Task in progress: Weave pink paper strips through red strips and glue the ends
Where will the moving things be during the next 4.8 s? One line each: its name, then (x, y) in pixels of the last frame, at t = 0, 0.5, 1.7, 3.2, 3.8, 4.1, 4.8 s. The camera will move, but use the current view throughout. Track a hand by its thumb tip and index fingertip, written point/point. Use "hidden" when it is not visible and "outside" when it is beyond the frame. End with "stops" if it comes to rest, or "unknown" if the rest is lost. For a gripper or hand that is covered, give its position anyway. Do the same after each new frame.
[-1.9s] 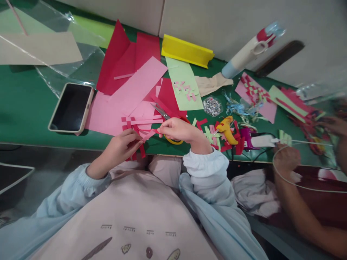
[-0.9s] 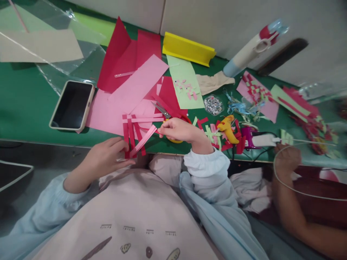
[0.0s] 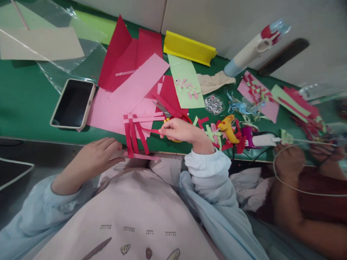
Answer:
pink paper strip: (141, 156) (144, 159) (142, 152) (145, 154) (145, 149) (143, 152) (143, 153)
left hand: (125, 157)/(118, 152) (124, 156)/(124, 153) (125, 153)/(122, 150) (130, 155)/(136, 151) stops
right hand: (158, 131)/(162, 139) (158, 132)/(163, 140) (157, 132)/(162, 141) (151, 153)/(152, 157) (150, 138)/(160, 146) (149, 149)/(154, 156) (147, 148)/(150, 157)

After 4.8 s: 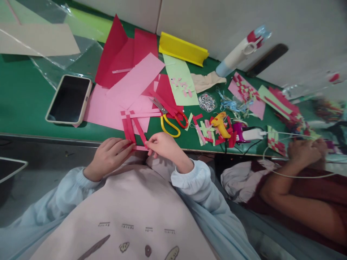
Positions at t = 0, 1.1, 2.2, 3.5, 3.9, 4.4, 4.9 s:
red and pink woven paper piece: (134, 124) (130, 121) (129, 121) (128, 124) stops
pink paper strip: (141, 148) (135, 144) (135, 144) (132, 139) (130, 140) (131, 140) (133, 138)
left hand: (131, 151)/(136, 146) (124, 144)/(125, 144) (125, 149)/(125, 144) (117, 153)/(123, 154) (124, 153)/(122, 141) (125, 150)/(127, 142) (116, 146)/(117, 145)
right hand: (145, 144)/(148, 151) (139, 141)/(142, 147) (144, 148)/(147, 141) (148, 133)/(151, 135) (133, 138)/(133, 127) (134, 137)/(127, 130) (142, 138)/(142, 136)

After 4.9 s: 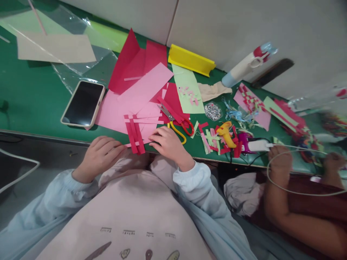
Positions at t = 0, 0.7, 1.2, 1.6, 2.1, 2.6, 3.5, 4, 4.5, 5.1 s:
red and pink woven paper piece: (136, 129) (135, 127) (132, 132) (132, 137) (131, 138) (131, 139) (130, 139) (124, 135) (128, 123) (136, 129)
pink paper strip: (140, 142) (141, 144) (141, 145) (138, 140) (138, 135) (141, 137) (138, 138) (135, 133) (146, 126) (147, 134)
left hand: (124, 150)/(125, 149) (135, 150)/(142, 147) (131, 155)/(137, 153) (127, 161)/(132, 161) (127, 156)/(137, 150) (126, 152)/(138, 147) (124, 154)/(133, 144) (121, 142)/(125, 135) (131, 118)/(125, 114) (136, 114)/(130, 115)
right hand: (149, 144)/(149, 141) (144, 144)/(143, 142) (143, 146)/(144, 146) (145, 139)/(145, 142) (142, 135)/(143, 137) (149, 136)/(147, 137) (138, 140)/(136, 130) (141, 131)/(138, 130) (158, 128)/(160, 130) (153, 134)/(159, 135)

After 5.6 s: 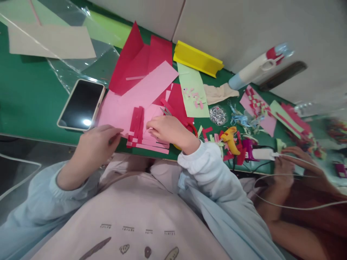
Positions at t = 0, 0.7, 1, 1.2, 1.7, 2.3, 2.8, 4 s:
left hand: (119, 134)/(121, 131) (132, 142)/(138, 141) (132, 143)/(138, 140) (132, 143)/(138, 140) (132, 143)/(138, 140) (132, 143)/(139, 140) (132, 143)/(137, 139) (129, 144)/(144, 137)
right hand: (150, 129)/(150, 131) (141, 132)/(141, 135) (147, 133)/(147, 135) (155, 139)/(155, 135) (159, 142)/(158, 135) (160, 140)/(155, 137) (153, 140)/(148, 126) (145, 117)/(150, 120)

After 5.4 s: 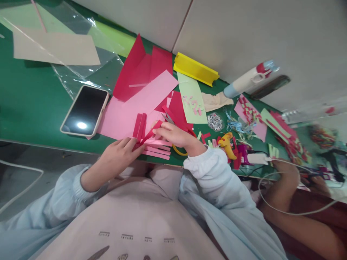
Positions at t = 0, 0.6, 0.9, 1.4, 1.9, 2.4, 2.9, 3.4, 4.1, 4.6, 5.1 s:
pink paper strip: (152, 142) (154, 143) (154, 143) (150, 136) (147, 133) (152, 143) (153, 143) (153, 145) (152, 144) (151, 142) (151, 141)
left hand: (132, 149)/(144, 146) (131, 149)/(141, 146) (131, 149)/(143, 145) (131, 148)/(142, 141) (130, 148)/(143, 139) (130, 148)/(145, 138) (129, 149)/(145, 139) (135, 163)/(138, 161) (139, 153)/(136, 151) (130, 155)/(133, 151) (133, 160)/(138, 156)
right hand: (151, 130)/(152, 133) (156, 132)/(157, 130) (156, 131)/(157, 131) (159, 136)/(164, 135) (159, 130)/(162, 131) (155, 126)/(157, 127) (151, 125)/(153, 127) (152, 128)/(156, 126) (148, 124)/(153, 123) (147, 123)/(149, 123) (144, 122)/(147, 122)

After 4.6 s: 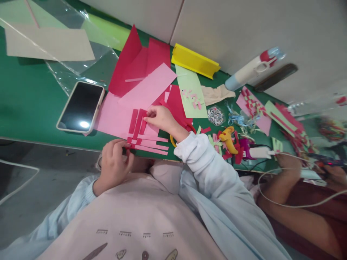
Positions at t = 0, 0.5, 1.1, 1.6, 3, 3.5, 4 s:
red and pink woven paper piece: (139, 134) (138, 134) (138, 135) (138, 135) (138, 140) (140, 129) (138, 121)
pink paper strip: (149, 137) (148, 136) (146, 136) (145, 137) (146, 149) (156, 133) (151, 123)
left hand: (128, 151)/(130, 146) (131, 156)/(136, 152) (117, 153)/(123, 148) (123, 133)/(140, 130) (126, 157)/(133, 155) (137, 122)/(136, 111) (136, 113)/(134, 107)
right hand: (144, 118)/(147, 118) (142, 118)/(145, 117) (151, 129)/(150, 126) (148, 142)/(145, 136) (152, 157)/(146, 150) (161, 133)/(157, 127) (159, 119)/(158, 116)

